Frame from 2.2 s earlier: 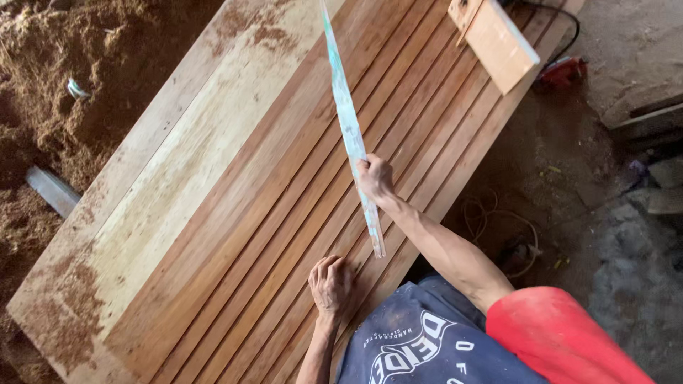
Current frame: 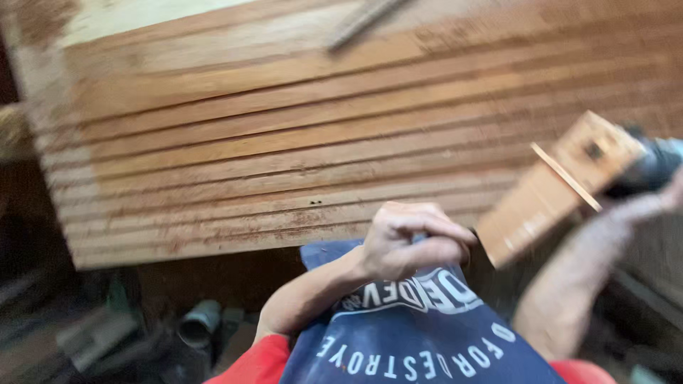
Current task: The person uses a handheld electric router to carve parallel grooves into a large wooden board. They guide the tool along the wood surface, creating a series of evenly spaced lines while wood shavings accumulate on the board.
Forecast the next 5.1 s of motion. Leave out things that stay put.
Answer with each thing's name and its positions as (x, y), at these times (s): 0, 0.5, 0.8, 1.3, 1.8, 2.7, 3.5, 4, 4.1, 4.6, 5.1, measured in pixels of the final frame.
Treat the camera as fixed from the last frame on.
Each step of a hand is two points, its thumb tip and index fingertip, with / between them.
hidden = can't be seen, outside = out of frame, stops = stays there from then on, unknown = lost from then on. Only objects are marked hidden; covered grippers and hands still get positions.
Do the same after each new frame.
electric router with guide base: (603, 165) (432, 232) (339, 240) (163, 286) (55, 281) (14, 227) outside outside outside outside outside
right hand: (669, 194)/(658, 171) (421, 246)/(422, 215) (343, 263)/(350, 221) (162, 283)/(198, 257) (12, 276)/(48, 258) outside/(13, 209) outside outside outside outside outside/(2, 168)

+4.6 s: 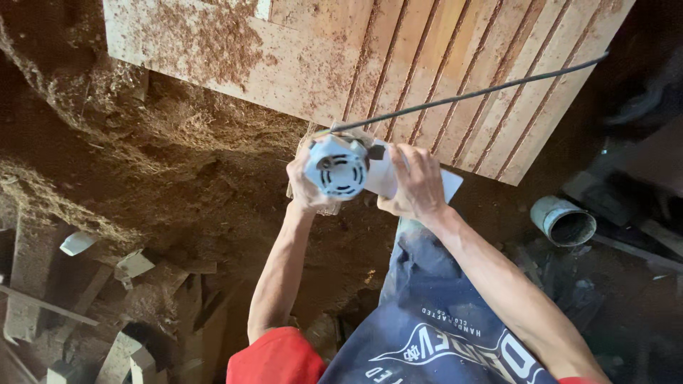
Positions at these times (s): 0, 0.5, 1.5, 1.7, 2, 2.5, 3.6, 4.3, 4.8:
electric router with guide base: (347, 171) (326, 166) (329, 159) (329, 156) (330, 153) (346, 92) (358, 50) (350, 57) (333, 172)
left hand: (353, 182)/(330, 138) (340, 177)/(312, 138) (343, 168)/(316, 131) (345, 166)/(316, 129) (356, 165)/(326, 123) (368, 107)/(340, 70) (386, 62)/(363, 33) (373, 69)/(345, 30) (358, 180)/(336, 150)
right hand: (381, 196)/(391, 145) (379, 180)/(377, 139) (365, 169)/(374, 127) (357, 166)/(375, 124) (360, 164)/(376, 123) (370, 123)/(395, 77) (388, 82)/(417, 28) (374, 119)/(389, 60) (366, 179)/(373, 141)

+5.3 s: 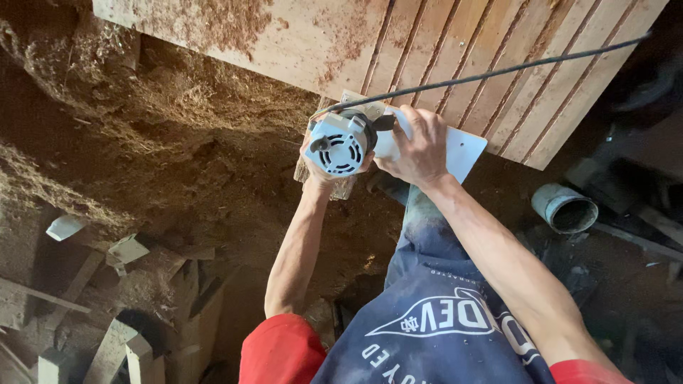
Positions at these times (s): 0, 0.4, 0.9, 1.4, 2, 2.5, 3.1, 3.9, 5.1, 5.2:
electric router with guide base: (346, 143) (349, 134) (352, 127) (362, 98) (386, 23) outside outside outside outside outside
left hand: (371, 154)/(342, 116) (376, 145)/(348, 104) (377, 137)/(350, 94) (391, 112)/(362, 72) (416, 36)/outside outside outside outside outside outside
right hand: (376, 151)/(391, 116) (378, 145)/(388, 105) (382, 136)/(387, 95) (386, 114)/(399, 75) (409, 68)/(427, 19) outside outside outside outside outside

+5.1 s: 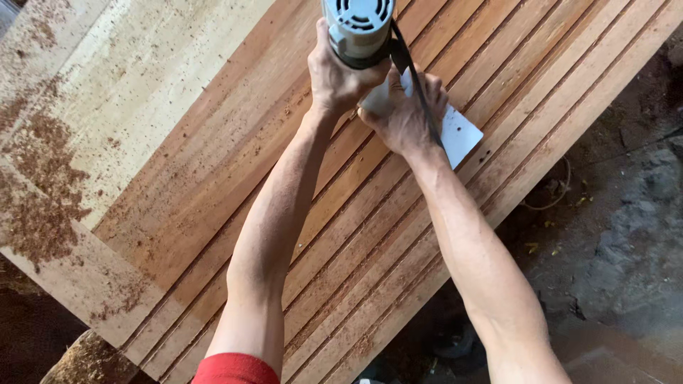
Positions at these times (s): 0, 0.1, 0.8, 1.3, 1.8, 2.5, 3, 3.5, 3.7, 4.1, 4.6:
electric router with guide base: (363, 34) (366, 28) outside outside outside outside outside outside outside outside outside
left hand: (388, 58)/(344, 20) (394, 50)/(351, 14) outside outside outside outside outside outside outside outside outside
right hand: (361, 115)/(397, 66) (367, 110)/(401, 59) (402, 65)/(440, 5) (413, 50)/outside outside outside outside outside outside outside outside

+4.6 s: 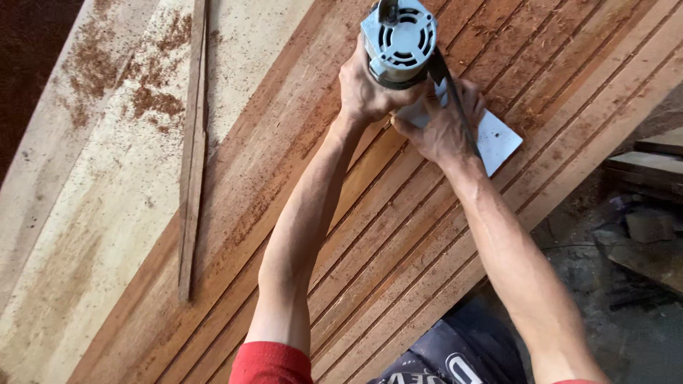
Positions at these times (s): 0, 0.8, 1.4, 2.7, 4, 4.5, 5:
electric router with guide base: (402, 49) (417, 35) (446, 9) outside outside outside outside
left hand: (422, 80)/(381, 26) (434, 66)/(393, 13) (460, 39)/outside outside outside outside outside
right hand: (394, 129)/(427, 75) (402, 118)/(433, 77) (421, 95)/(457, 56) outside outside outside outside

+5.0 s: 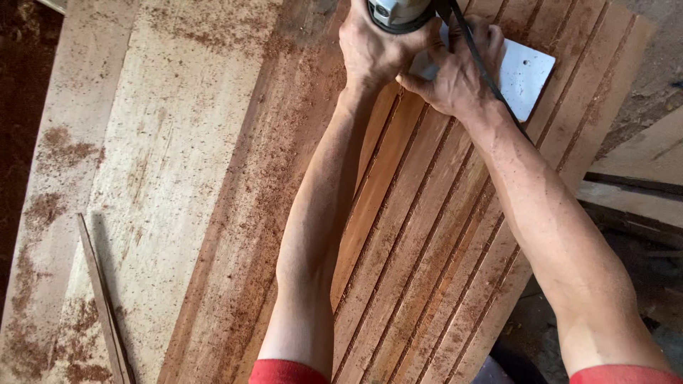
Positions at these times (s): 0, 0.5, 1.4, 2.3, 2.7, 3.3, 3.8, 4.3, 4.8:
electric router with guide base: (401, 15) (397, 14) (402, 24) (382, 22) (365, 44) (374, 37) outside (392, 5) (400, 6)
left hand: (431, 22)/outside (429, 33)/outside (429, 28)/outside (406, 38)/(383, 19) (338, 40)/(384, 31) (355, 31)/(386, 21) (433, 19)/outside (431, 23)/outside (435, 19)/outside
right hand: (403, 85)/(433, 32) (401, 91)/(426, 28) (400, 87)/(429, 28) (410, 121)/(437, 60) (439, 16)/outside outside (420, 95)/(453, 27) (417, 97)/(449, 37) (420, 96)/(450, 42)

